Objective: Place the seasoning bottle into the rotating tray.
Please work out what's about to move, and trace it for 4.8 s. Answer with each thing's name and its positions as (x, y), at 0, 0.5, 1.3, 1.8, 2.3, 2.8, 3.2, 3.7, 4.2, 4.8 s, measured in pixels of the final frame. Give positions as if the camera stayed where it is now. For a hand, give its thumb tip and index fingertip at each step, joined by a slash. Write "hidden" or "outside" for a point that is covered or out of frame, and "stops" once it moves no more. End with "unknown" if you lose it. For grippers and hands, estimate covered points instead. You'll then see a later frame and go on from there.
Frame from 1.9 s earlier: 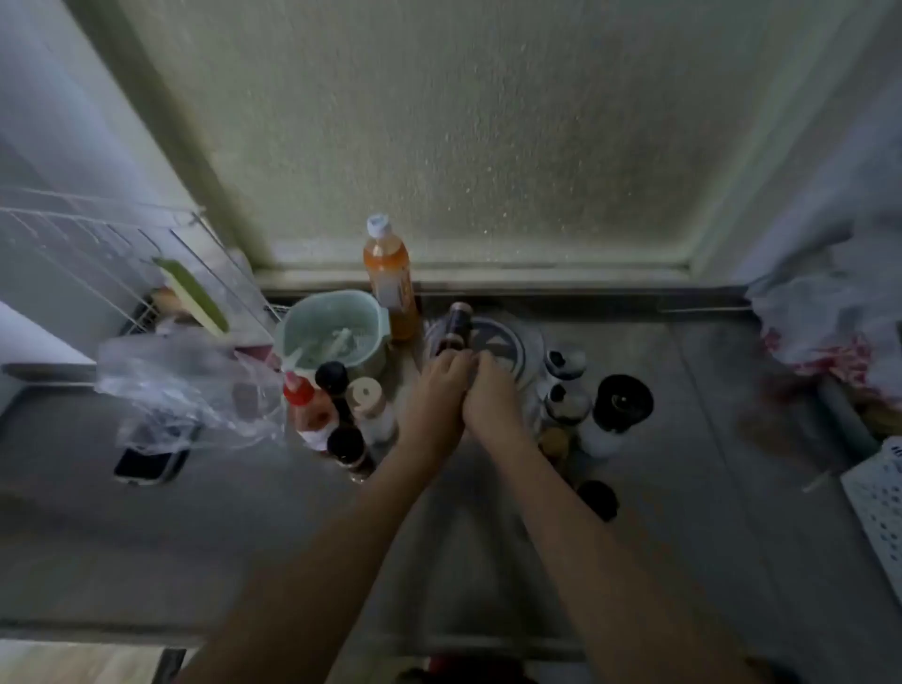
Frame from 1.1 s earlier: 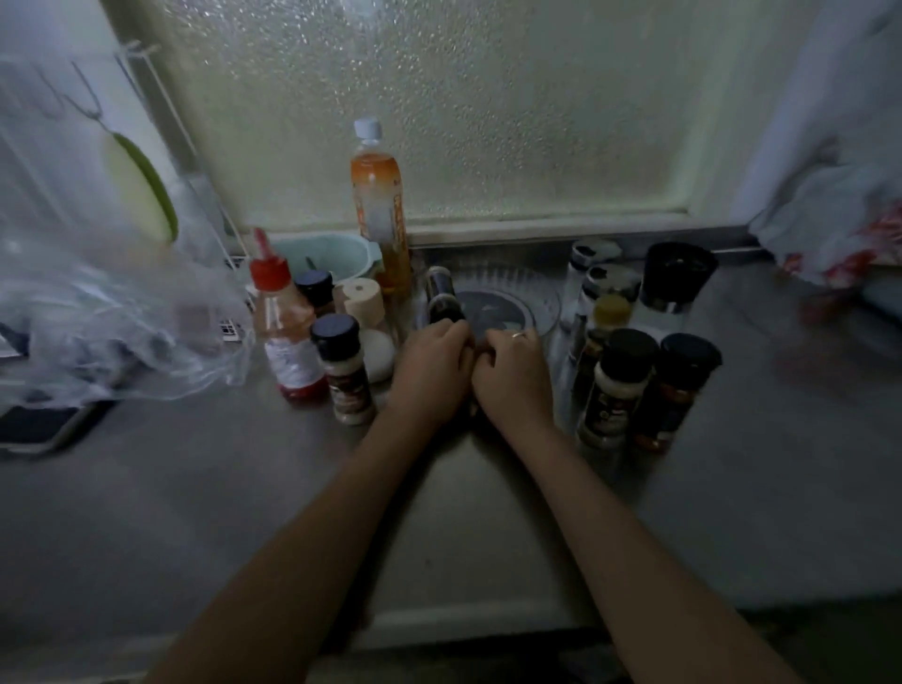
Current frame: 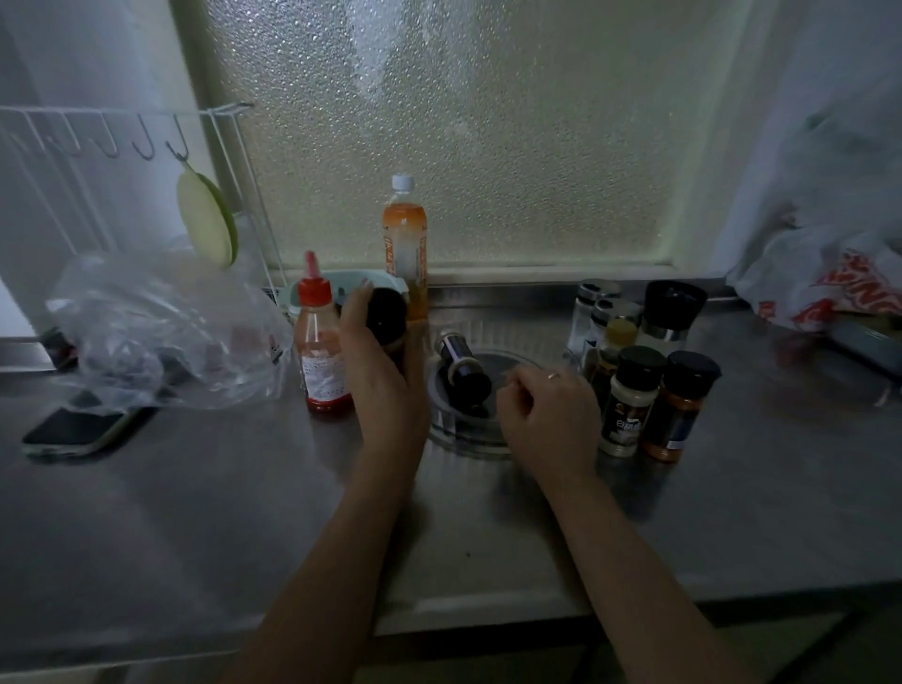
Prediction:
clear round rotating tray: (486, 395) (489, 401) (489, 401) (489, 401) (489, 401) (489, 401) (489, 401) (482, 409) (491, 416) (500, 409)
black-capped spice jar with brown label: (388, 327) (446, 340) (452, 358) stops
black-capped jar of orange spice: (678, 406) (635, 390) (542, 356) (511, 340) (471, 321) stops
dark-capped jar of pale spice: (630, 402) (630, 402) (630, 402) (529, 365) (526, 376) (426, 299) stops
cream-capped white shaker: (389, 341) (389, 341) (376, 337) (394, 304) (431, 338) (518, 278) stops
small yellow-capped bottle: (610, 355) (610, 355) (610, 355) (610, 355) (610, 355) (610, 354) (565, 342) (534, 359) (507, 312) (507, 312)
red-nozzle sauce bottle: (321, 348) (321, 348) (321, 348) (321, 348) (321, 348) (321, 348) (316, 324) (389, 294) (452, 313) (433, 311)
left hand: (412, 324)/(368, 286) (469, 346)/(429, 304) (409, 354)/(349, 322) (418, 306)/(378, 278) (453, 344)/(437, 303) (360, 352)/(315, 322) (346, 357)/(303, 360) (423, 328)/(402, 315) (449, 372)/(451, 349) (441, 365)/(434, 342)
right hand: (514, 383)/(516, 398) (612, 361)/(668, 331) (505, 350)/(543, 313) (487, 359)/(533, 318) (498, 354)/(542, 308) (600, 358)/(635, 349) (547, 349)/(565, 323) (558, 341)/(546, 357) (568, 344)/(558, 374) (634, 331)/(699, 318)

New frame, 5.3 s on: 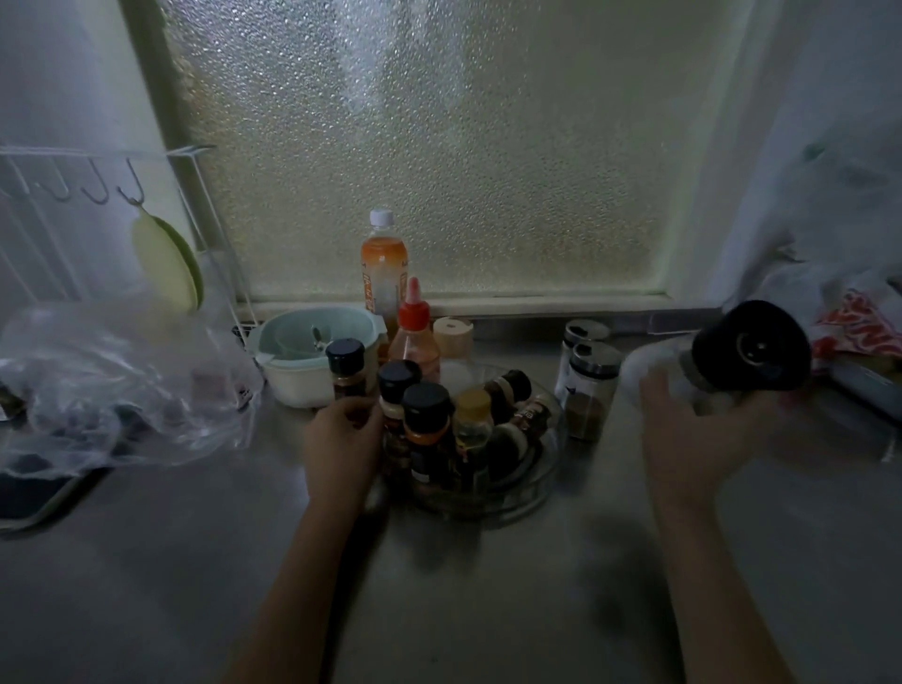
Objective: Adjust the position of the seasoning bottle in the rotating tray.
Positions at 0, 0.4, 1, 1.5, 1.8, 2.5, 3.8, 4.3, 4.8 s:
slim dark spice bottle: (502, 392) (502, 392) (502, 392) (502, 392) hidden hidden hidden hidden (512, 344)
black-capped spice jar with brown label: (519, 434) (519, 434) (517, 404) (516, 386) (515, 377) (509, 385) (471, 354) (470, 342) (488, 363)
black-topped glass salt grinder: (716, 362) (613, 370) (619, 378) (607, 380) (615, 376) (549, 401) (527, 415) stops
left hand: (377, 406)/(381, 408) (428, 398)/(431, 387) (508, 422)/(522, 388) (544, 438)/(525, 419) (522, 399)/(500, 375) (495, 396)/(500, 372) (491, 351)/(469, 334) (490, 344)/(468, 306) (476, 375)/(482, 350)
right hand: (655, 358)/(721, 350) (578, 384)/(616, 342) (581, 382)/(626, 351) (574, 384)/(618, 344) (582, 381)/(625, 352) (534, 401)/(541, 369) (541, 381)/(549, 378) (526, 389)/(526, 371) (513, 357)/(494, 322)

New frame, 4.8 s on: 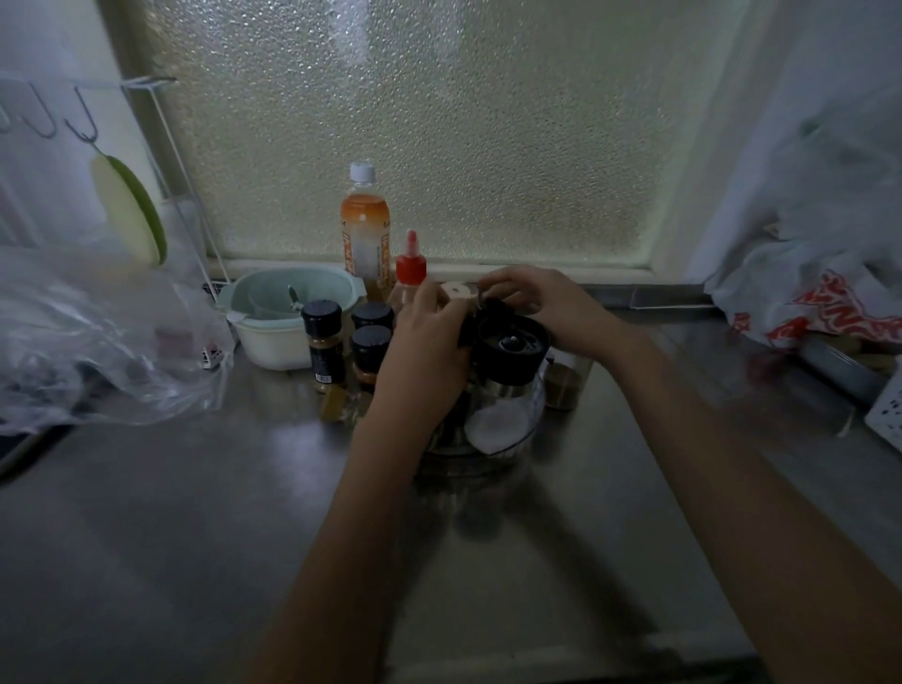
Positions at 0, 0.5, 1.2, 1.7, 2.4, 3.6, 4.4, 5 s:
black-capped spice jar with brown label: (467, 327) (441, 336) (444, 329) stops
black-capped jar of orange spice: (369, 360) (383, 352) (402, 341) (383, 346) (388, 376) stops
steel-lidded shaker of brown spice: (565, 378) (565, 378) (594, 340) (544, 348) (542, 359) (527, 391) stops
steel-lidded shaker of white powder: (566, 307) (566, 307) (566, 307) (566, 307) (566, 307) (584, 304) (532, 317) (492, 329)
slim black-capped pepper jar: (326, 344) (326, 344) (326, 344) (326, 344) (326, 344) (338, 314) (431, 358) (431, 358)
left hand: (456, 342)/(463, 316) (415, 321)/(421, 318) (400, 383)/(393, 334) (411, 389)/(359, 349) (454, 354)/(453, 306) (366, 312)/(331, 297) (358, 333)/(384, 337) unknown
right hand: (494, 325)/(477, 288) (581, 300)/(575, 271) (554, 334)/(596, 321) (525, 355)/(534, 331) (553, 332)/(532, 334) (557, 309)/(593, 291) (517, 348)/(526, 316) unknown

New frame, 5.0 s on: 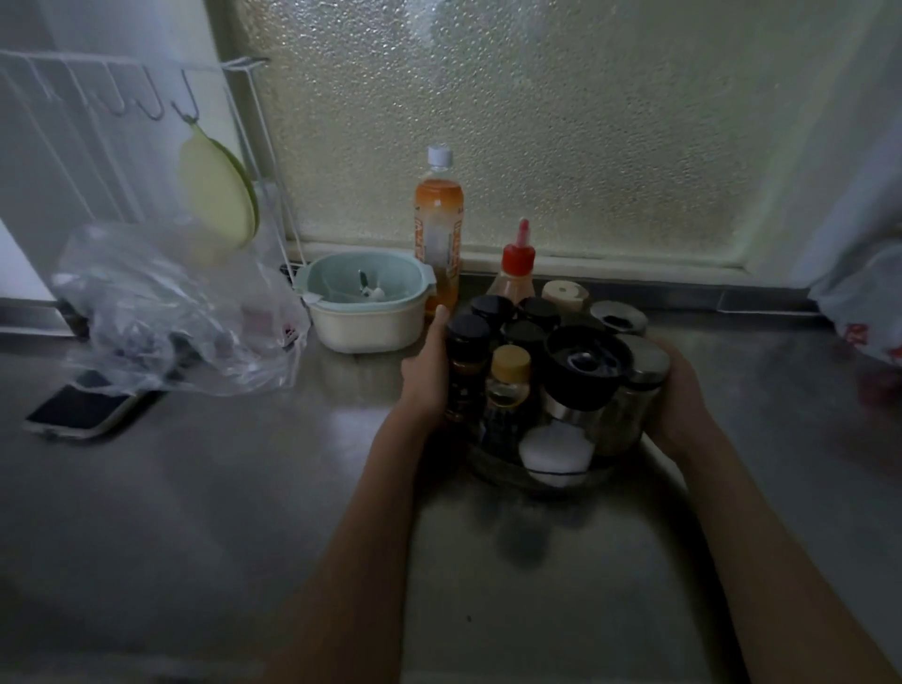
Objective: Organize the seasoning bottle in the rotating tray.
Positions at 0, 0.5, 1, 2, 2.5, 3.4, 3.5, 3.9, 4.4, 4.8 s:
clear round rotating tray: (532, 444) (530, 451) (530, 464) (529, 473) (529, 478) (525, 471) stops

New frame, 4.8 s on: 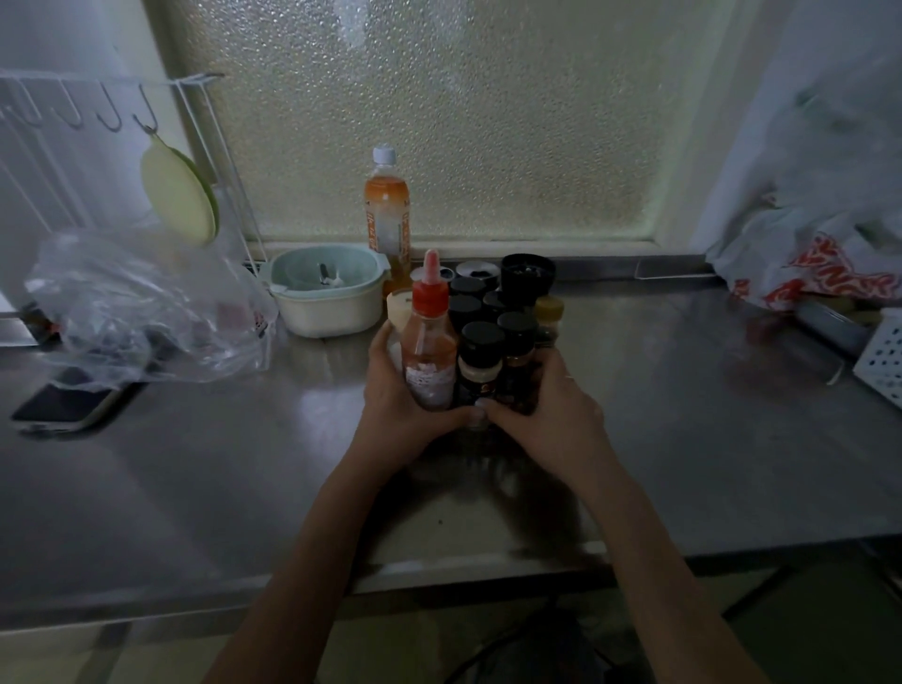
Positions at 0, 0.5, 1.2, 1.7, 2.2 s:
clear round rotating tray: (476, 406) (473, 406) (477, 409) (478, 404) (469, 334)
left hand: (485, 410)/(399, 322) (475, 405)/(389, 319) (474, 386)/(406, 319) (480, 411)/(416, 318) (476, 338)/(418, 281)
right hand: (481, 396)/(525, 356) (466, 403)/(532, 345) (507, 397)/(562, 349) (493, 403)/(538, 343) (478, 335)/(518, 299)

